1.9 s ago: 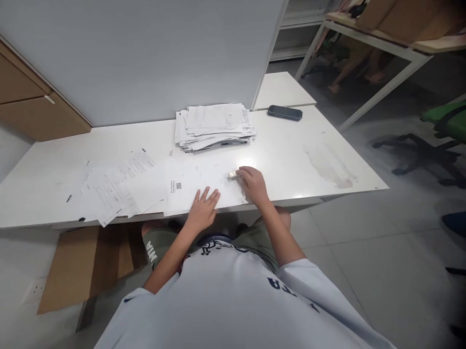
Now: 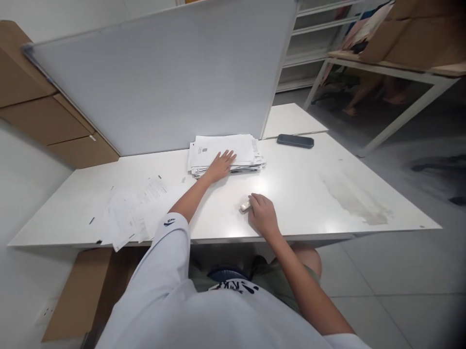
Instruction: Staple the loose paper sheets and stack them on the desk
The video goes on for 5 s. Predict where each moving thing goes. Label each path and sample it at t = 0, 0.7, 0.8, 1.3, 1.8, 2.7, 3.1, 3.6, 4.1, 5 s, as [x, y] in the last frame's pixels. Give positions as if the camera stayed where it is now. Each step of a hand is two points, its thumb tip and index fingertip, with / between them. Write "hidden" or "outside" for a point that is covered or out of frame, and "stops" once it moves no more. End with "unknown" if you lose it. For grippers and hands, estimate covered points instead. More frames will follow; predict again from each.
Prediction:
blank white sheets: hidden [169, 233] [172, 234] [192, 234] [197, 239] [197, 247] [197, 247] [197, 247] [199, 243] [208, 238]
left hand: [227, 167]/[235, 157] [158, 257]/[165, 237] [159, 258]/[170, 239] [170, 255]/[176, 237] [150, 260]/[153, 248] [171, 253]/[170, 248] [172, 252]/[171, 248] [173, 252]/[172, 249] [177, 249]/[181, 249] [187, 243]/[189, 241]
right hand: [252, 207]/[245, 197] [225, 242]/[218, 242] [210, 255]/[207, 256] [220, 237]/[210, 233] [215, 252]/[217, 239] [223, 249]/[222, 242] [222, 249]/[221, 244] [221, 249]/[220, 244] [225, 244]/[225, 239] [235, 242]/[233, 239]

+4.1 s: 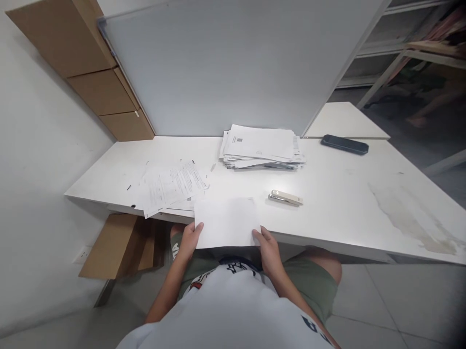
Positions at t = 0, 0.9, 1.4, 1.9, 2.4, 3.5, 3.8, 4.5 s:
blank white sheets: [226, 222] [233, 220] [233, 220] [234, 221] [233, 220] [234, 213] [241, 199] [246, 200]
left hand: [205, 222]/[206, 225] [215, 220]/[214, 219] [215, 219]/[214, 219] [215, 220]/[214, 219] [214, 220]/[214, 220] [212, 213]/[212, 213] [221, 195]/[221, 199] [227, 192]/[222, 182]
right hand: [252, 229]/[250, 225] [264, 229]/[260, 227] [264, 229]/[260, 226] [264, 230]/[259, 227] [263, 231]/[260, 227] [268, 222]/[263, 221] [283, 200]/[279, 190] [285, 202]/[274, 194]

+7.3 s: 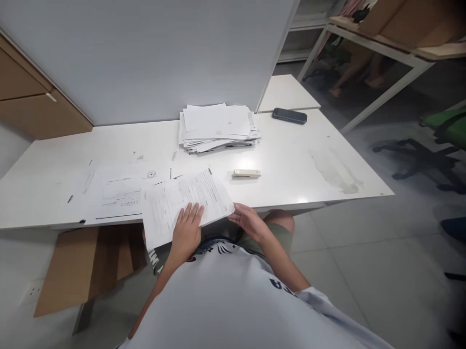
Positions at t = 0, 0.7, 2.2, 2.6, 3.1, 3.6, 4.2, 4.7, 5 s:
cream stapler: [246, 174] [246, 174] [232, 176] [231, 177] stops
sheets with dense printed text: [187, 205] [190, 193] [202, 183] [202, 184] [202, 184] [194, 183] [205, 91] [216, 122] [219, 128]
left hand: [196, 224]/[204, 206] [196, 213]/[210, 199] [203, 205]/[217, 191] [204, 208]/[217, 193] [205, 208]/[217, 194] [193, 201]/[209, 192] [208, 126]/[219, 112] [214, 139]/[213, 127] [163, 210]/[154, 193]
right hand: [235, 206]/[230, 206] [253, 187]/[247, 181] [238, 180]/[226, 176] [241, 182]/[228, 179] [238, 180]/[230, 181] [236, 180]/[230, 181] [233, 178]/[229, 178] [234, 179]/[228, 178] [236, 181]/[231, 180]

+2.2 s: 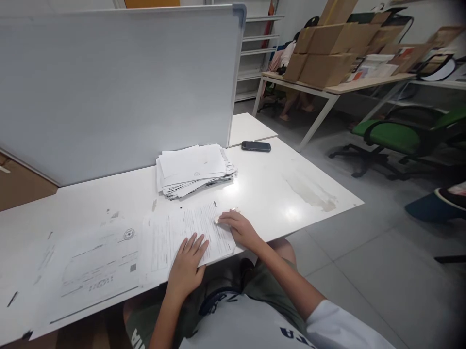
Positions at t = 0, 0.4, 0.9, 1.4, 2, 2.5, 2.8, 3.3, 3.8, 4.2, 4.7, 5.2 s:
cream stapler: [222, 221] [222, 222] [222, 221] [222, 222] [221, 222] [221, 222] [222, 225] [227, 232] [227, 233] [227, 230] stops
sheets with dense printed text: [192, 238] [193, 238] [193, 238] [183, 241] [180, 149] [196, 169] [200, 174] stops
printed sheets with round seal: [98, 269] [98, 269] [98, 269] [98, 269] [98, 269] [98, 269] [106, 270] [125, 283] [167, 282] [175, 271] [189, 256] [184, 254]
left hand: [198, 262]/[211, 240] [199, 266]/[211, 243] [201, 266]/[211, 244] [186, 262]/[202, 244] [188, 177]/[196, 161] [197, 184]/[194, 172] [150, 282]/[138, 259] [161, 298]/[171, 275] [193, 291]/[197, 292] [221, 272]/[223, 265] [239, 267]/[243, 256] [222, 272]/[225, 250]
right hand: [229, 224]/[217, 222] [233, 225]/[219, 225] [230, 222]/[221, 226] [227, 223]/[221, 226] [224, 222]/[220, 223] [225, 223]/[219, 224] [228, 224]/[222, 225] [231, 228]/[228, 232] stops

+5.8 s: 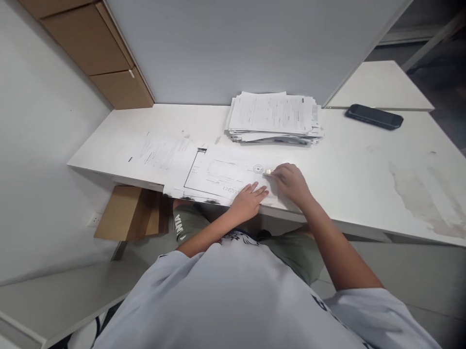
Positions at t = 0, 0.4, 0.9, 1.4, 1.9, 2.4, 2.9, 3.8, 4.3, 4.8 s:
printed sheets with round seal: [229, 177] [229, 179] [231, 176] [207, 78] [257, 111] [258, 106] stops
sheets with large black border: hidden hidden hidden [225, 173] [225, 173] [223, 173] [229, 170] [233, 163] stops
left hand: [257, 202]/[268, 193] [259, 203]/[268, 194] [253, 202]/[268, 196] [209, 92]/[220, 67] [284, 126]/[288, 113] [229, 198]/[234, 183] [235, 180]/[240, 173] [243, 168]/[237, 165] [240, 166]/[234, 166] [237, 161]/[234, 162]
right hand: [274, 175]/[271, 178] [272, 175]/[273, 180] [273, 180]/[266, 178] [275, 178]/[282, 161] [276, 176]/[280, 160] [280, 183]/[274, 165] [283, 184]/[277, 167] [285, 184]/[279, 168] [286, 184]/[281, 168] [286, 183]/[279, 172]

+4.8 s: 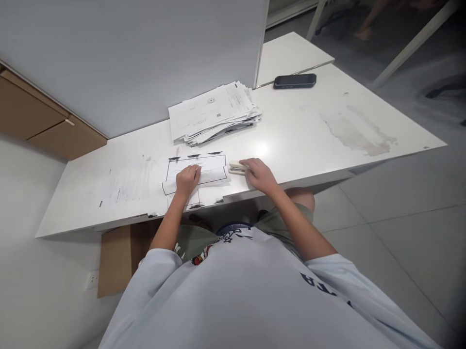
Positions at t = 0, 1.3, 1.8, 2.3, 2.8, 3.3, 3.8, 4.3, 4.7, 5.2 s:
cream stapler: [239, 169] [234, 168] [230, 168] [234, 131] [232, 143] [236, 151] [249, 153] [269, 144] [273, 148] [273, 143]
sheets with large black border: [196, 173] [205, 168] [200, 171] [179, 132] [248, 97] [242, 135] [222, 141] [218, 131] [242, 144] [249, 138]
left hand: [199, 168]/[199, 170] [202, 173]/[204, 173] [203, 237]/[206, 242] [192, 230]/[197, 232] [191, 228]/[195, 228] stops
right hand: [248, 171]/[238, 163] [236, 178]/[230, 164] [234, 174]/[232, 167] [231, 130]/[237, 135] [233, 133]/[232, 143] [230, 141]/[236, 150] [245, 151]/[251, 157] [265, 140]/[272, 148] [269, 146]/[287, 160] [269, 143]/[284, 154]

